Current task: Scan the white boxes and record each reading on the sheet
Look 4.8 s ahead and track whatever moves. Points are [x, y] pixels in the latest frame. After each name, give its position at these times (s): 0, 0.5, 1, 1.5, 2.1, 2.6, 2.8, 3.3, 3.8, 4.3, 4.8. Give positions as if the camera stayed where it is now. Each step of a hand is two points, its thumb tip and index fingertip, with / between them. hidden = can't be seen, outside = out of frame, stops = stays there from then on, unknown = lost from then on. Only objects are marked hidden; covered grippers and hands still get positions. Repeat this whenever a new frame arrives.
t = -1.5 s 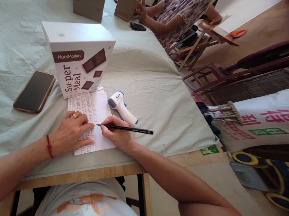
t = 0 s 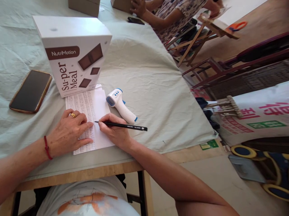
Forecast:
white NutriMotion Super Meal box: [75, 58] [75, 58] [75, 58] [75, 58] [75, 58] [75, 58] [75, 58] [75, 58] [76, 58] [79, 71] [80, 75]
white and blue infrared thermometer: [120, 104] [120, 104] [120, 104] [120, 104] [120, 104] [120, 104] [120, 104] [120, 104] [120, 104] [120, 104] [127, 94]
black pen: [121, 125] [121, 126] [122, 126] [122, 125] [122, 125] [123, 125] [123, 125] [113, 128] [111, 137] stops
left hand: [91, 138]/[91, 127] [91, 138]/[91, 127] [91, 137]/[91, 126] [91, 138]/[91, 126] [91, 137]/[91, 126] [91, 136]/[91, 126] [91, 137]/[91, 126] [89, 133]/[89, 123] [72, 87]/[64, 60] [70, 94]/[65, 83] [71, 96]/[69, 84]
right hand: [100, 122]/[100, 126] [101, 122]/[101, 126] [102, 122]/[102, 126] [102, 121]/[102, 125] [102, 122]/[103, 126] [103, 121]/[104, 125] [103, 122]/[104, 125] [108, 116]/[99, 113] [92, 139]/[96, 113] [92, 141]/[96, 115] [119, 106]/[117, 102]

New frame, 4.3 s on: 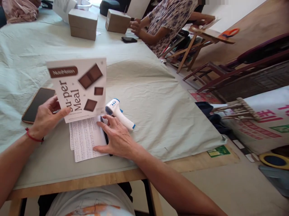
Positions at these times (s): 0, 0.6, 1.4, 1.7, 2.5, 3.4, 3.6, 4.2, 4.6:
white NutriMotion Super Meal box: [79, 90] [80, 92] [80, 92] [80, 93] [82, 87] [71, 82] [68, 81] stops
white and blue infrared thermometer: [118, 112] [123, 105] [102, 117] [99, 119] [122, 110] [114, 116] stops
black pen: [106, 135] [106, 135] [106, 135] [106, 135] [106, 135] [106, 135] [107, 135] [103, 138] [117, 133]
left hand: [73, 107]/[69, 98] [73, 109]/[72, 99] [74, 109]/[72, 99] [74, 110]/[72, 99] [72, 107]/[68, 101] [67, 103]/[58, 91] [60, 101]/[46, 89] [89, 143]/[91, 134] [90, 144]/[92, 133]
right hand: [94, 149]/[97, 124] [117, 115]/[116, 112] [100, 129]/[98, 128] [97, 132]/[98, 129] [115, 124]/[115, 117] [101, 130]/[101, 125] [103, 131]/[96, 125] [101, 135]/[99, 122] [101, 126]/[95, 123]

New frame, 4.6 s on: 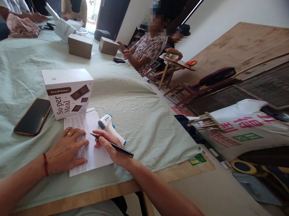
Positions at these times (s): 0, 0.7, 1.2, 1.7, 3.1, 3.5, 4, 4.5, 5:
black pen: [112, 145] [106, 154] [114, 149] [111, 148] [112, 148] [113, 147] [114, 146] stops
right hand: [98, 138]/[91, 134] [90, 144]/[89, 137] [95, 140]/[95, 137] [93, 141]/[93, 140] [96, 144]/[97, 147] [96, 144]/[98, 147] stops

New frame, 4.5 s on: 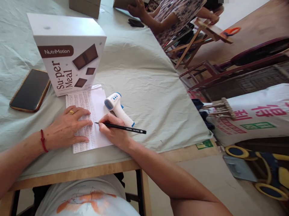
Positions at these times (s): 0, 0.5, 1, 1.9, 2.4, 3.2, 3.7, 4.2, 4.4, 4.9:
white NutriMotion Super Meal box: [69, 56] [69, 56] [69, 56] [69, 56] [69, 56] [65, 52] [80, 75] stops
white and blue infrared thermometer: [117, 107] [117, 107] [117, 107] [117, 107] [117, 107] [115, 103] [106, 107] [102, 107] [103, 108] [110, 107]
black pen: [121, 127] [123, 127] [122, 127] [122, 128] [109, 127] [111, 141] stops
left hand: [88, 137]/[91, 125] [87, 137]/[91, 125] [87, 137]/[91, 124] [87, 137]/[91, 125] [77, 108]/[69, 103] [67, 83]/[53, 69] [73, 93]/[67, 83] [73, 93]/[67, 84] [73, 94]/[66, 84] [73, 94]/[68, 86]
right hand: [101, 124]/[102, 127] [102, 123]/[103, 126] [102, 123]/[103, 126] [103, 124]/[104, 127] [110, 115]/[100, 113] [117, 111]/[117, 107] [102, 119]/[101, 121] [98, 120]/[100, 122] [99, 120]/[98, 120] [102, 121]/[104, 120]

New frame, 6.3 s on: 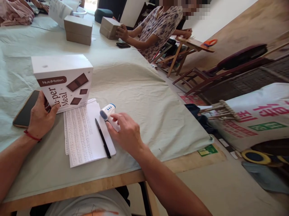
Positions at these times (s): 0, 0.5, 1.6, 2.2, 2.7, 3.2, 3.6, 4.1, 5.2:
black pen: [103, 138] [107, 135] [118, 136] [116, 137] [117, 136] [117, 137] [117, 136] [117, 136] [120, 138]
left hand: [62, 104]/[54, 94] [84, 137]/[83, 127] [87, 148]/[88, 136] [86, 149]/[89, 135] [86, 149]/[89, 136] [87, 148]/[88, 135] [87, 149]/[88, 135] [86, 149]/[88, 136] [85, 147]/[88, 135]
right hand: [107, 122]/[107, 118] [106, 130]/[95, 129] [98, 136]/[99, 137] [98, 136]/[98, 139] [98, 136]/[98, 138] [98, 136]/[99, 139] [99, 136]/[99, 138] [99, 136]/[101, 138] [102, 133]/[102, 137]

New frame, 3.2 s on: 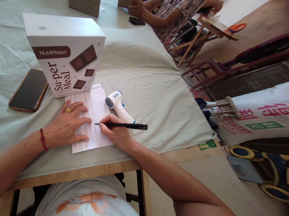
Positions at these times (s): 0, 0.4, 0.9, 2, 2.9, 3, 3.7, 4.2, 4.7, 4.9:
white NutriMotion Super Meal box: [66, 58] [66, 58] [66, 58] [66, 58] [67, 59] [68, 61] [76, 73] stops
white and blue infrared thermometer: [118, 105] [118, 105] [118, 105] [118, 105] [118, 105] [115, 102] [107, 108] [99, 106] stops
black pen: [121, 125] [122, 125] [122, 125] [126, 126] [106, 128] [111, 142] stops
left hand: [88, 135]/[90, 123] [88, 136]/[89, 123] [87, 136]/[90, 123] [86, 134]/[89, 122] [66, 90]/[46, 63] unknown
right hand: [100, 124]/[101, 126] [101, 123]/[102, 126] [102, 123]/[103, 126] [105, 120]/[105, 124] [99, 123]/[99, 113] [107, 115]/[106, 107] [106, 119]/[103, 122] [97, 118]/[102, 123] stops

